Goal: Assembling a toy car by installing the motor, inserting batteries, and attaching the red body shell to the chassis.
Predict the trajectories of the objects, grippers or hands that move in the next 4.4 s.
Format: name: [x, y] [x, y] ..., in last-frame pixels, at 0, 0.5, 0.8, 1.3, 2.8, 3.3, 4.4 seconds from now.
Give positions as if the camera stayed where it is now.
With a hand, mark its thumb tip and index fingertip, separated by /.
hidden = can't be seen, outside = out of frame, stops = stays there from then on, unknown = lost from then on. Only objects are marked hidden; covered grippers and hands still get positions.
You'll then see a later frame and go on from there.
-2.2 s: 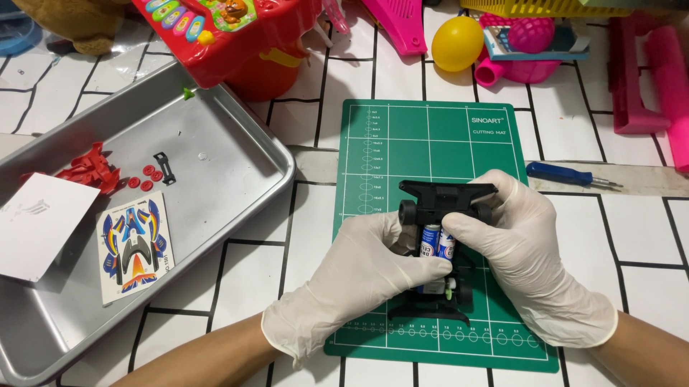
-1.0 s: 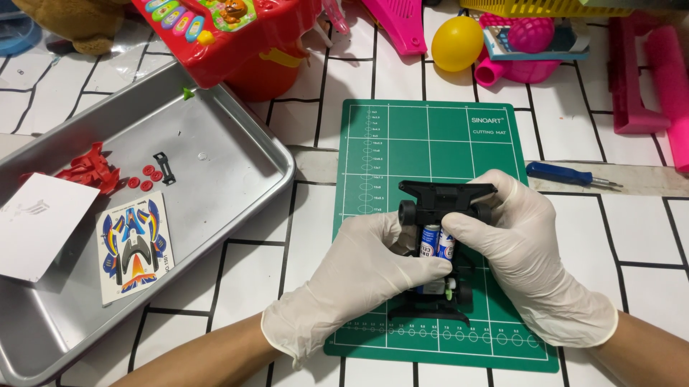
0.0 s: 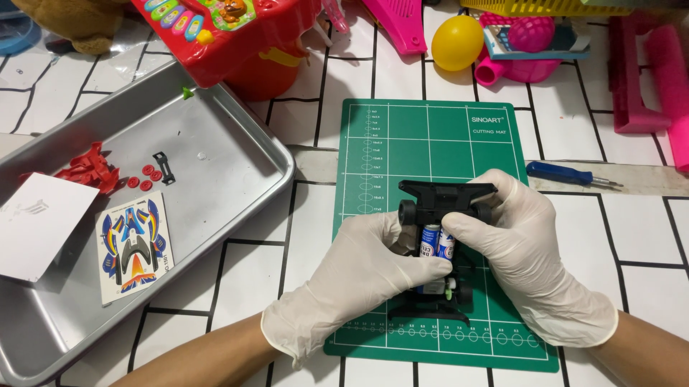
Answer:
black toy car chassis: [438, 249] [439, 250] [439, 250] [441, 251] [434, 238] [425, 231] [419, 243]
blue and white AA battery: [428, 245] [429, 245] [430, 246] [433, 247] [426, 232] [417, 224] [409, 230]
blue and white AA battery: [445, 246] [446, 246] [447, 247] [450, 248] [442, 233] [432, 224] [423, 229]
left hand: [450, 265]/[436, 256] [450, 265]/[436, 256] [450, 266]/[440, 254] [453, 270]/[440, 256] [445, 254]/[435, 239] [428, 226]/[411, 161] [410, 217]/[391, 162]
right hand: [443, 218]/[465, 211] [444, 219]/[463, 208] [448, 219]/[465, 207] [453, 221]/[471, 207] [458, 203]/[454, 169] [462, 190]/[461, 149] [452, 201]/[445, 158]

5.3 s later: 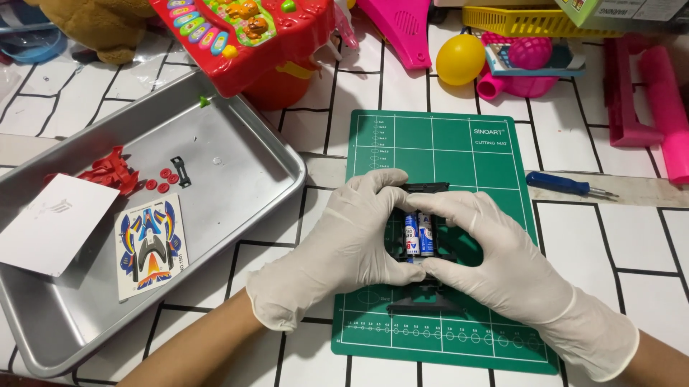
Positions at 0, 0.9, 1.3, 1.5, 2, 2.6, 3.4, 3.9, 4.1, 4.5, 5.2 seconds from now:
blue and white AA battery: [411, 235] [418, 247] [415, 257] [414, 258] [269, 159] [263, 181] stops
blue and white AA battery: [425, 233] [431, 241] [431, 244] [430, 243] [281, 153] [273, 166] stops
small black plastic clip: [181, 172] [181, 172] [181, 172] [181, 172] hidden hidden hidden [354, 189] [415, 223] [431, 236] [417, 246]
left hand: [421, 280]/[408, 212] [424, 270]/[418, 236] [434, 256]/[444, 240] [431, 255]/[447, 229] [270, 130]/[282, 128] [234, 142]/[244, 148] [171, 184]/[200, 172] [352, 181]/[354, 156] [406, 218]/[411, 204] [424, 230]/[422, 213] [411, 301]/[424, 225]
right hand: [419, 268]/[411, 202] [433, 248]/[432, 219] [427, 251]/[443, 213] [424, 254]/[443, 213] [449, 225]/[443, 190] [453, 224]/[445, 190] [453, 222]/[444, 194] [452, 228]/[453, 208] [447, 250]/[444, 223] [438, 259]/[439, 230] [434, 251]/[425, 244]

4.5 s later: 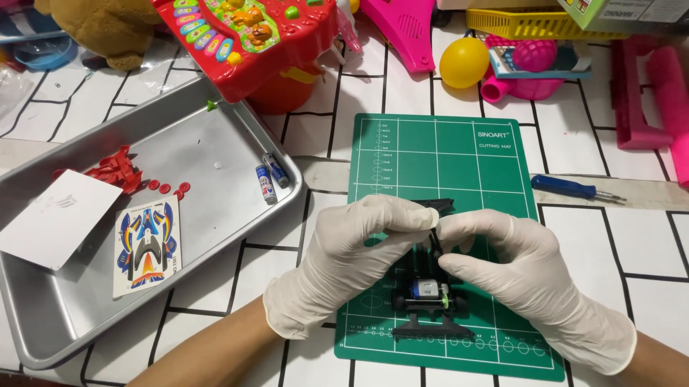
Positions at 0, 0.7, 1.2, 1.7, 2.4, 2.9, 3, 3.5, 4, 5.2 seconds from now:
small black plastic clip: [434, 241] [421, 251] [418, 252] [418, 256] [420, 261] [424, 261] [423, 261] [423, 255] [421, 248] [421, 248]
left hand: [427, 235]/[424, 218] [413, 306]/[427, 230] [416, 310]/[427, 237] [410, 309]/[410, 247] [409, 309]/[413, 254] [409, 309]/[414, 256] [409, 309]/[412, 256] [410, 310]/[417, 245] [417, 301]/[415, 241] [324, 190]/[320, 210]
right hand: [442, 263]/[442, 234] [437, 256]/[427, 249] [435, 255]/[424, 249] [435, 258]/[422, 245] [438, 265]/[428, 259] [447, 261]/[432, 259] [449, 260]/[432, 258] [441, 257]/[433, 246] [459, 231]/[449, 228] [457, 229]/[449, 186]

